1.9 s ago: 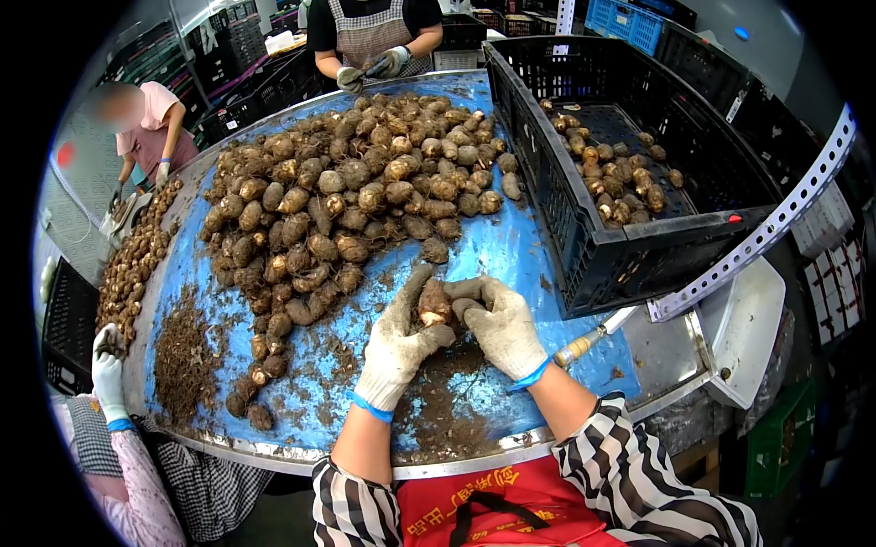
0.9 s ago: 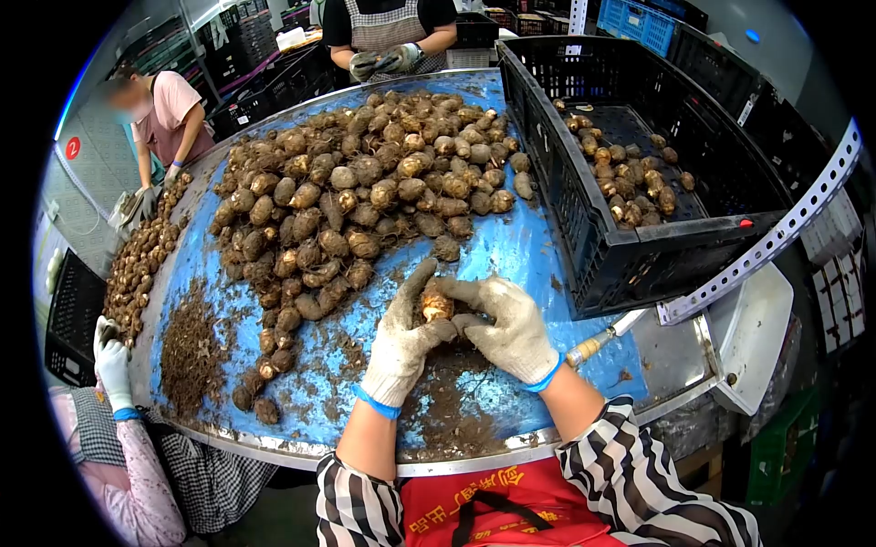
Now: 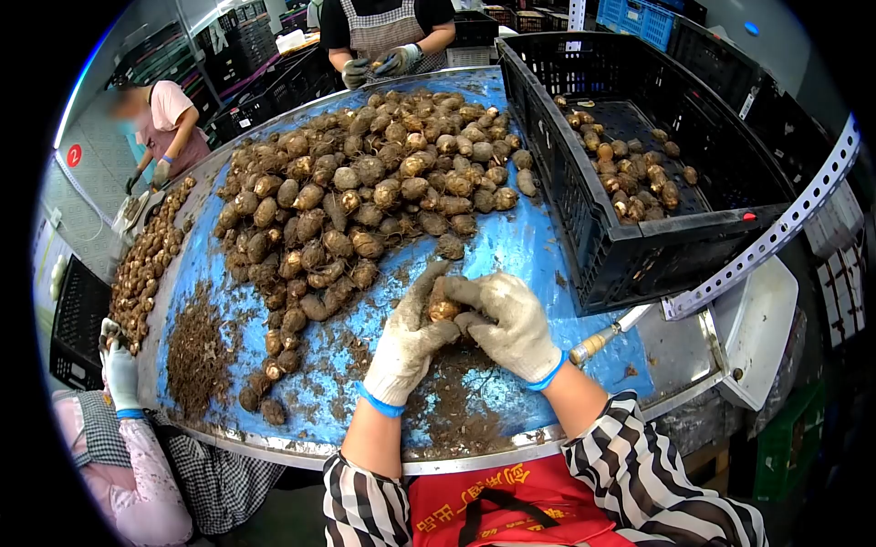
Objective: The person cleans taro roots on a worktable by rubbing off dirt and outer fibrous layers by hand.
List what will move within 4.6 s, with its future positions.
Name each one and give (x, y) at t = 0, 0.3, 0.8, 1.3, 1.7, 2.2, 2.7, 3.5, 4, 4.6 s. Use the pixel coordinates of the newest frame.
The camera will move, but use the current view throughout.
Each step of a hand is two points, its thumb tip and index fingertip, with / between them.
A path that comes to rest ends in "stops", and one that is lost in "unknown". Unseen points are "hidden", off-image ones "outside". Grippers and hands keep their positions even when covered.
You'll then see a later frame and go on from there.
oval brown taro root: (442, 301) (454, 309) (457, 315) (458, 317) (452, 326) (448, 311) (445, 306) (443, 314) (457, 314) (454, 312)
left hand: (459, 328)/(442, 267) (470, 341)/(456, 273) (472, 347)/(457, 281) (476, 345)/(452, 282) (473, 349)/(454, 291) (472, 341)/(446, 278) (466, 335)/(444, 271) (462, 344)/(447, 280) (464, 337)/(464, 286) (437, 321)/(464, 288)
right hand: (467, 319)/(456, 289) (497, 287)/(487, 278) (488, 299)/(478, 283) (489, 296)/(478, 285) (474, 313)/(458, 301) (479, 321)/(480, 318) (481, 301)/(466, 278) (483, 303)/(475, 299) (496, 294)/(481, 272) (492, 296)/(473, 273)

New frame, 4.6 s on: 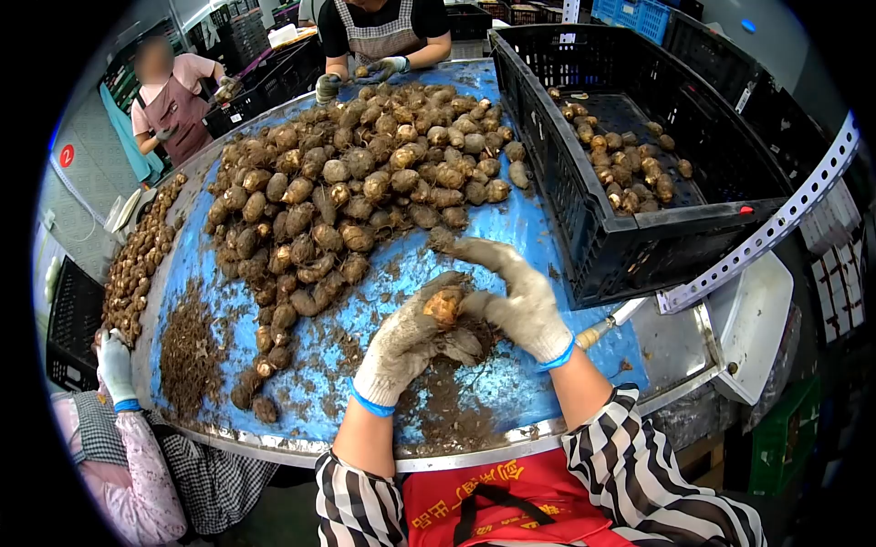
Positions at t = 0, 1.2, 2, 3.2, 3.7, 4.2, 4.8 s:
oval brown taro root: (445, 306) (445, 316) (429, 298) (443, 300) (435, 308) (444, 312) (459, 308)
left hand: (427, 315)/(455, 281) (432, 308)/(454, 286) (397, 300)/(448, 278) (416, 295)/(448, 281) (413, 299)/(449, 288) (464, 324)/(433, 270) (464, 332)/(443, 266)
right hand: (484, 290)/(464, 266) (463, 305)/(443, 284) (466, 299)/(472, 287) (464, 309)/(465, 308) (464, 302)/(452, 282) (466, 299)/(453, 287) (479, 288)/(467, 277)

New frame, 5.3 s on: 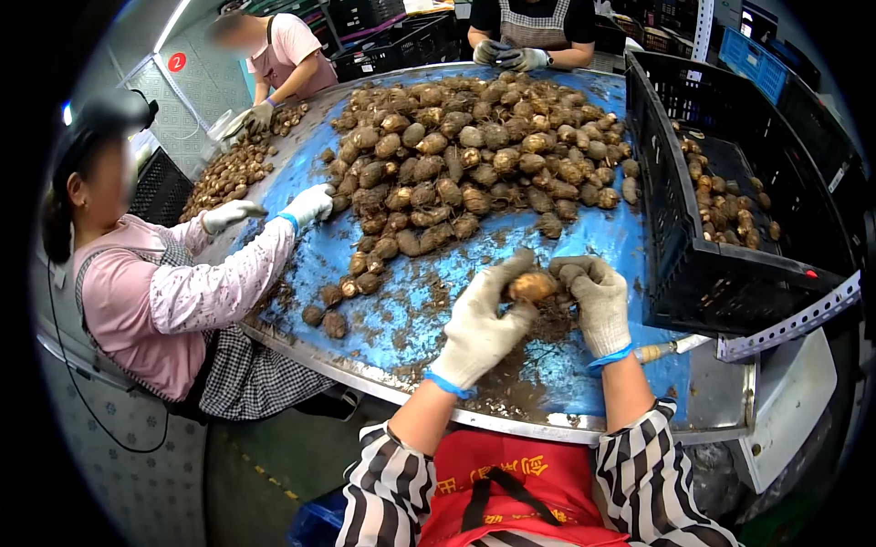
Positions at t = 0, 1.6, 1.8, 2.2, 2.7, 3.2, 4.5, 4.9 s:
small hairy taro root: (367, 283) (367, 283) (367, 283) (372, 282) (459, 275) (534, 276) (530, 274) (527, 274)
left hand: (525, 305)/(522, 257) (253, 183)/(256, 178) (308, 271)/(313, 266) (370, 294)/(364, 269) (463, 274)/(452, 243) (529, 289)/(525, 261) (520, 282)/(524, 256) (529, 288)/(524, 257)
right hand: (567, 267)/(555, 263) (531, 309)/(524, 305) (541, 301)/(535, 293) (534, 301)/(530, 290) (524, 297)/(518, 279) (546, 271)/(543, 252) (552, 277)/(547, 266) (543, 282)/(546, 272)

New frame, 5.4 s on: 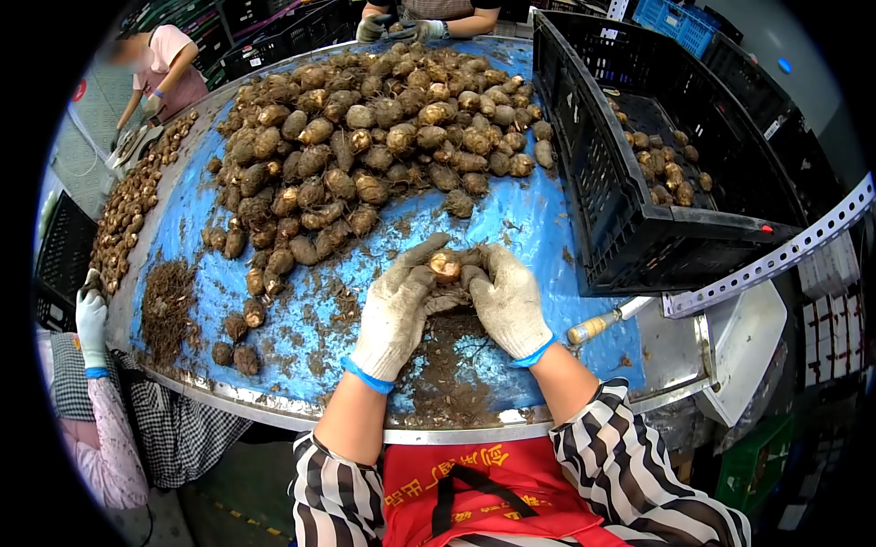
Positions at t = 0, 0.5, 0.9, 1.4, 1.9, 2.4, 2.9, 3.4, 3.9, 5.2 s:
small hairy taro root: (445, 265) (438, 263) (459, 279) (448, 273) (448, 269) (445, 280) (453, 282) (457, 293) (449, 285) (446, 276)
left hand: (434, 270)/(441, 239) (436, 282)/(436, 240) (458, 296)/(456, 258) (455, 285)/(446, 253) (446, 279)/(440, 246) (462, 299)/(437, 237) (461, 313)/(446, 238) (460, 315)/(447, 234) (460, 308)/(439, 237) (443, 297)/(440, 263)
right hand: (471, 271)/(472, 263) (477, 263)/(472, 241) (476, 266)/(474, 263) (463, 278)/(464, 255) (474, 266)/(464, 258) (475, 269)/(476, 259) (483, 260)/(478, 253) (475, 268)/(471, 258) (473, 276)/(460, 260) (478, 271)/(471, 254)

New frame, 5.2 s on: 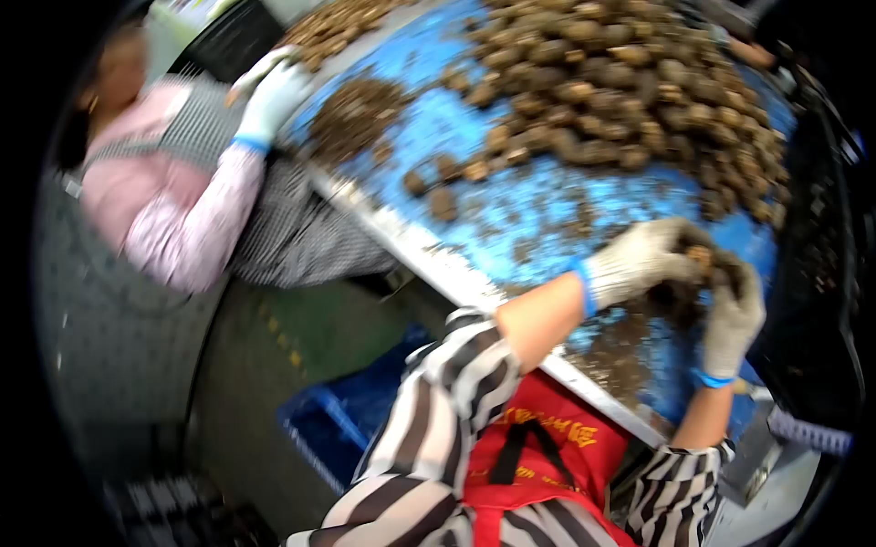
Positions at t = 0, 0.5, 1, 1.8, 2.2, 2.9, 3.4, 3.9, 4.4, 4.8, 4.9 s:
small hairy taro root: (698, 260) (695, 265) (700, 255) (695, 260) (697, 251) (701, 260) (698, 245) (689, 241) (692, 254) (691, 263) (690, 264)
left hand: (700, 277)/(700, 246) (692, 262)/(703, 259) (697, 245)/(701, 242) (699, 238)/(709, 254) (690, 224)/(707, 237) (701, 249)/(706, 247) (697, 232)/(707, 231) (681, 223)/(696, 240) (688, 234)/(695, 248) (697, 252)/(691, 246) (697, 250)/(696, 250)
right hand: (719, 275)/(721, 257) (715, 275)/(715, 258) (698, 281)/(717, 250) (713, 276)/(718, 260) (708, 278)/(722, 261) (712, 277)/(718, 260) (715, 277)/(721, 257) (729, 272)/(724, 262) (717, 275)/(707, 272) (706, 281)/(698, 284) (709, 280)/(702, 275)

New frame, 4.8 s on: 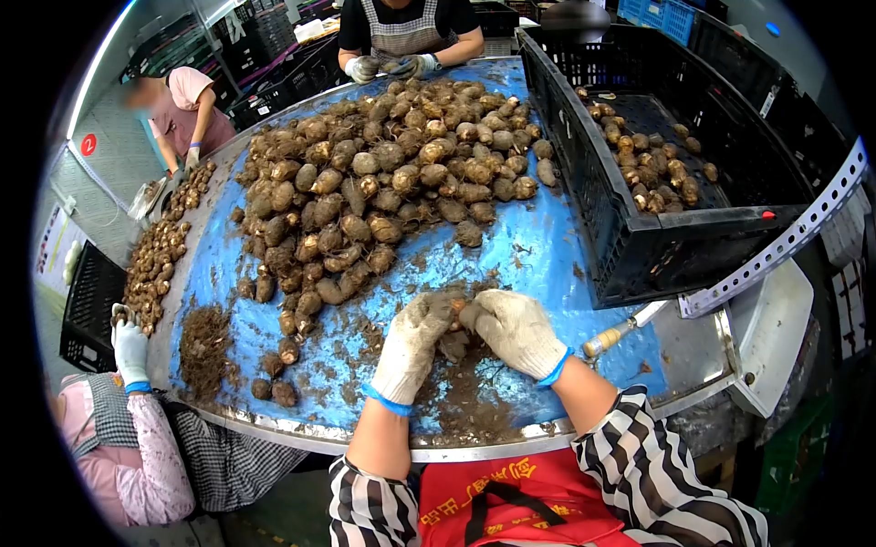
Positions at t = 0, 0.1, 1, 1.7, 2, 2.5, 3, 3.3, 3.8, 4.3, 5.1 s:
small hairy taro root: (456, 312) (457, 312) (364, 347) hidden hidden hidden hidden hidden hidden hidden hidden
small taro root with white tip: (289, 351) (289, 351) (289, 351) (289, 351) (299, 344) (452, 302) (445, 304) (445, 309) (428, 300) (429, 300) (450, 315)
left hand: (447, 304)/(455, 294) (445, 304)/(460, 293) (356, 335)/(371, 343) (284, 357)/(264, 346) (311, 352)/(294, 325) (473, 314)/(453, 284) (449, 325)/(444, 282) (450, 317)/(446, 288) (427, 311)/(432, 276) (428, 301)/(422, 276) (457, 327)/(446, 293)
right hand: (476, 314)/(480, 317) (482, 309)/(480, 306) (469, 322)/(485, 324) (471, 321)/(468, 321) (462, 331)/(465, 325) (475, 306)/(464, 288) (471, 306)/(463, 292) (466, 313)/(465, 299) (471, 313)/(472, 298) (459, 331)/(457, 326) (479, 308)/(471, 297)

